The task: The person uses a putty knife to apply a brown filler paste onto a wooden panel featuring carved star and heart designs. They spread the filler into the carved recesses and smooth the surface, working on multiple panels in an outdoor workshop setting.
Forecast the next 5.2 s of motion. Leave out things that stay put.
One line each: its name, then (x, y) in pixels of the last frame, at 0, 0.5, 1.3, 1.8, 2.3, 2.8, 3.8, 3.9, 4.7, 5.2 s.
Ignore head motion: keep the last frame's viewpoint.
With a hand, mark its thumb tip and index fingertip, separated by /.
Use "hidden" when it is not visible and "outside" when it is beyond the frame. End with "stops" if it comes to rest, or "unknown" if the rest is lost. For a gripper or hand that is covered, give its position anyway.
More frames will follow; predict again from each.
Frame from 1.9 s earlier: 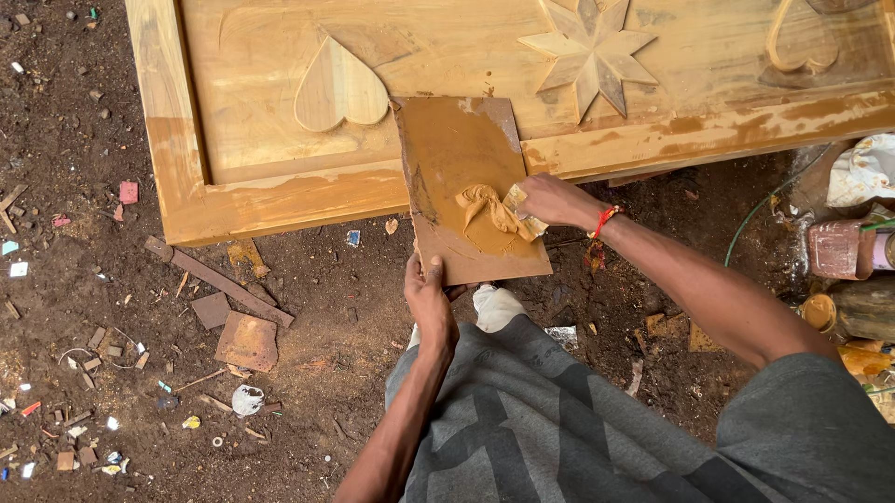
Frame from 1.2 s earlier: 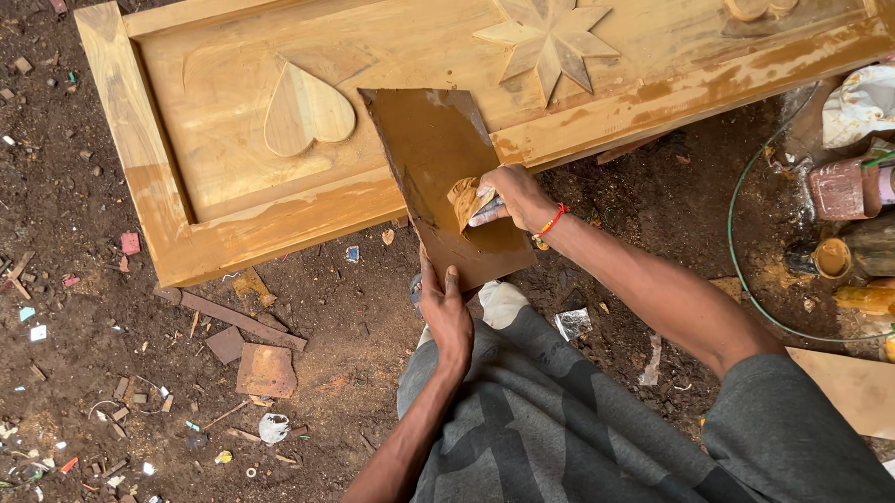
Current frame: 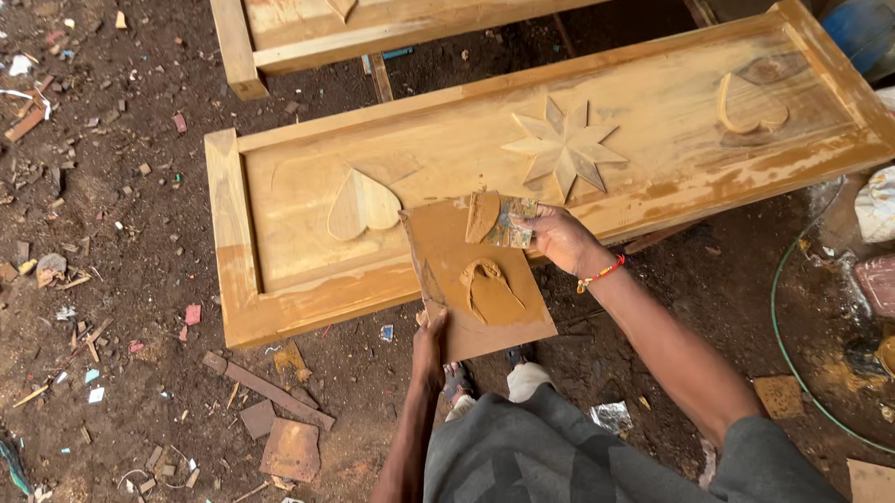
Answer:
brown mixing board with filler paste: (477, 277) (475, 270) (455, 197) (467, 216) (453, 243) (447, 232) (450, 246) (455, 251) stops
flat metal putty knife: (503, 221) (508, 266) (577, 227) (538, 210) (534, 254) (528, 286) (500, 293) (496, 267) (496, 265) (502, 274)
left hand: (442, 314)/(445, 312) (453, 309)/(453, 304) (470, 255)/(463, 246) (477, 257)/(476, 254) (440, 287)/(447, 280) (434, 268)/(441, 260) (429, 277)/(449, 271) (430, 279)/(448, 272) (436, 280)/(450, 270) (439, 280)/(452, 275)
right hand: (524, 221)/(512, 215) (533, 282)/(521, 268) (595, 229)/(588, 219) (535, 225)/(534, 209) (551, 261)/(539, 244) (538, 303)/(520, 300) (514, 285)/(492, 277) (518, 279)/(493, 273) (522, 255)/(495, 255) (518, 249)/(495, 249)

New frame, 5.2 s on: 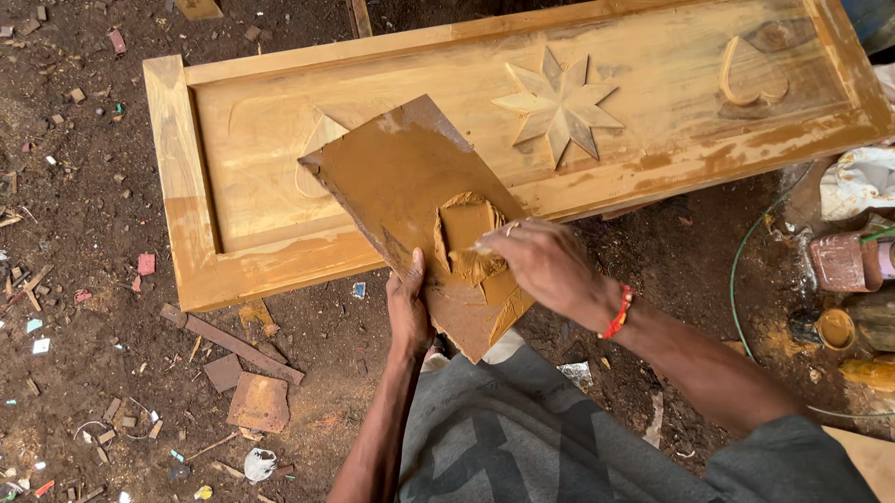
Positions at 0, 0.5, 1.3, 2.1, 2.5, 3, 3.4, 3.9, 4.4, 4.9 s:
brown mixing board with filler paste: (431, 221) (447, 214) (441, 211) (412, 203) (411, 196) (394, 187) (375, 192) (440, 215) (454, 231) (394, 184)
flat metal putty knife: (485, 247) (466, 192) (483, 209) (478, 235) (491, 233) (539, 229) (528, 233) (492, 160) (490, 210) (533, 225)
left hand: (416, 251)/(430, 245) (423, 253)/(439, 249) (429, 244)/(450, 238) (379, 229)/(408, 218) (365, 220)/(385, 205) (353, 210)/(366, 197) (339, 218)/(361, 211) (382, 233)/(406, 229) (392, 245)/(411, 237) (393, 217)/(415, 218)
right hand: (505, 221)/(480, 220) (508, 184)/(479, 189) (496, 224)/(485, 214) (510, 254)/(489, 248) (531, 269)/(505, 253) (574, 249)/(553, 245) (565, 253)/(551, 247) (533, 166)/(511, 161) (519, 198)/(485, 204) (530, 229)/(541, 219)

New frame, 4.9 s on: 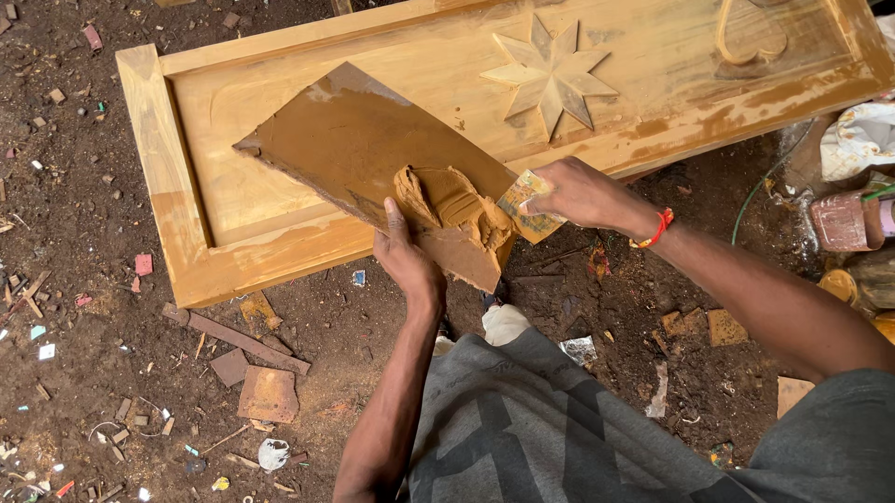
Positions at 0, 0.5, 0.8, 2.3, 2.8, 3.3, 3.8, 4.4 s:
brown mixing board with filler paste: (387, 170) (385, 171) (417, 173) (416, 189) (366, 178) (442, 190) (478, 196) (422, 152)
flat metal putty knife: (530, 205) (509, 205) (501, 146) (508, 223) (536, 202) (547, 264) (596, 243) (633, 250)
left hand: (388, 204)/(410, 205) (415, 202)/(425, 197) (415, 209)/(434, 210) (369, 208)/(399, 194) (357, 213)/(377, 201) (405, 215)/(425, 201) (465, 229)/(479, 218) (389, 161)/(416, 163)
right hand: (527, 210)/(538, 198) (509, 182)/(503, 186) (507, 168)/(498, 144) (527, 238)/(501, 232) (566, 193)/(552, 182) (568, 286)/(553, 287) (623, 254)/(602, 234) (640, 260)/(638, 248)

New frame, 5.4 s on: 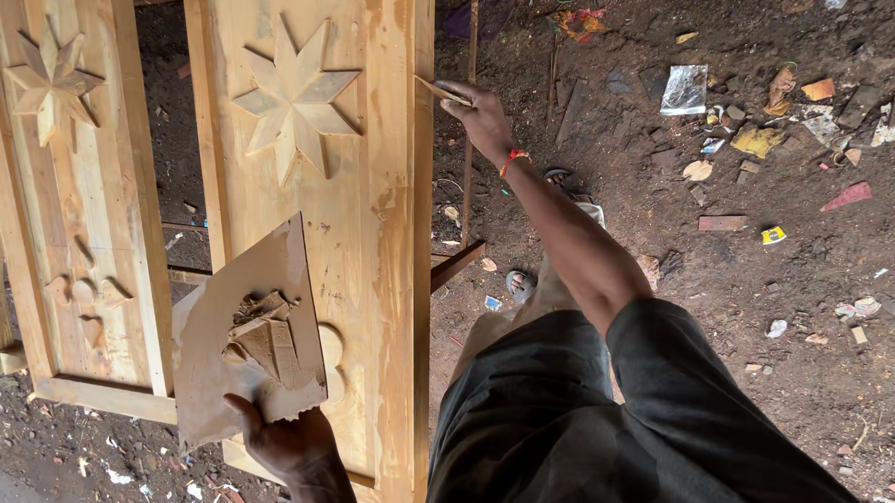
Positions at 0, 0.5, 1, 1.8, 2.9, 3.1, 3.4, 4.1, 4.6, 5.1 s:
brown mixing board with filler paste: (252, 335) (268, 322) (234, 266) (255, 264) (261, 247) (253, 232) (251, 221) (262, 223) (261, 291) (227, 210)
flat metal putty knife: (441, 92) (455, 186) (451, 164) (443, 96) (453, 29) (426, 79) (454, 18) (437, 135) (408, 195) (484, 18)
left hand: (226, 402)/(256, 362) (241, 378)/(259, 343) (209, 324)/(237, 289) (228, 323)/(246, 289) (235, 309)/(255, 275) (225, 294)/(253, 262) (223, 280)/(252, 250) (237, 281)/(262, 249) (246, 348)/(266, 313) (212, 272)/(226, 232)
right hand: (445, 95)/(440, 77) (469, 199)/(458, 191) (460, 175)/(441, 168) (459, 109)/(443, 99) (459, 37)/(452, 16) (430, 98)/(417, 72) (469, 32)/(456, 14) (452, 140)/(435, 135) (429, 188)/(418, 196) (489, 27)/(494, 30)

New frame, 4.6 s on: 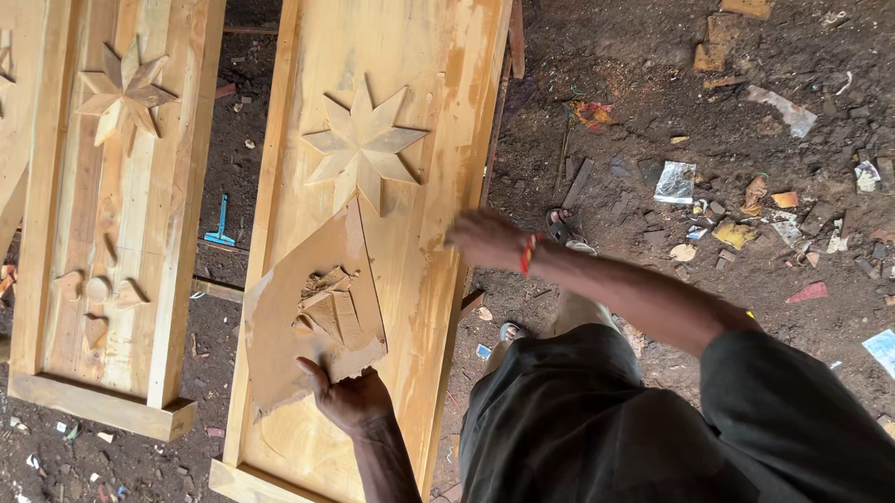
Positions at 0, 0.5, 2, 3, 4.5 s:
brown mixing board with filler paste: (316, 310) (310, 233) (341, 200) (347, 230) (357, 154)
flat metal putty knife: (452, 240) (532, 104) (497, 75) (494, 168) (519, 1)
left hand: (297, 362)/(314, 332) (293, 287)/(303, 253) (321, 251)/(337, 227) (327, 280)/(334, 250) (335, 185)/(350, 176)
right hand: (473, 237)/(460, 243) (535, 111)/(538, 114) (509, 81)/(500, 68) (503, 179)/(494, 166) (515, 9)/outside

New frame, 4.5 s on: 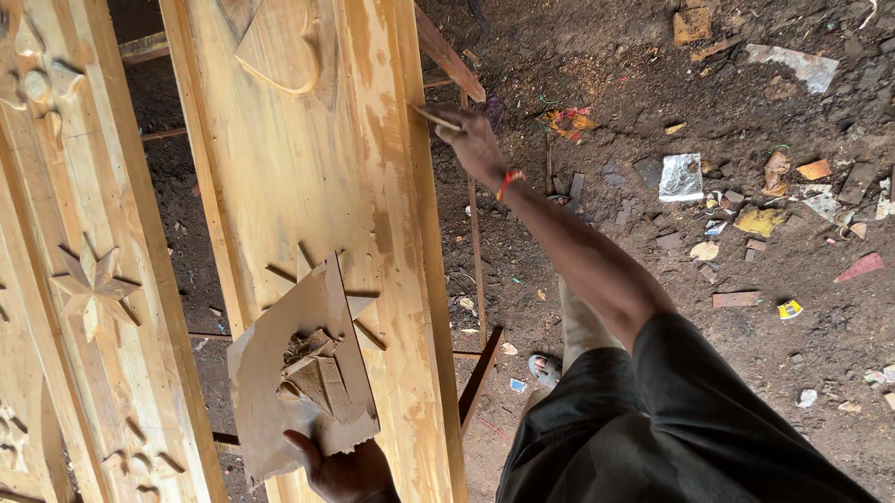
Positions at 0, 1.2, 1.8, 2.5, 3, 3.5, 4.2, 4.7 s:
brown mixing board with filler paste: (303, 374) (318, 400) (301, 406) (295, 384) (298, 373) (300, 374) (302, 375) (294, 372)
flat metal putty knife: (438, 119) (399, 168) (452, 121) (427, 122) (434, 86) (453, 104) (451, 74) (468, 188)
left hand: (284, 440)/(305, 393) (310, 465)/(330, 428) (283, 473)/(307, 426) (280, 449)/(310, 407) (304, 427)/(321, 398) (284, 437)/(315, 393) (283, 430)/(313, 388) (276, 431)/(307, 389)
right hand: (436, 127)/(423, 112) (420, 178)/(416, 175) (452, 127)/(452, 123) (442, 145)/(427, 126) (444, 92)/(439, 76) (461, 113)/(452, 99) (458, 88)/(458, 85) (472, 194)/(463, 192)

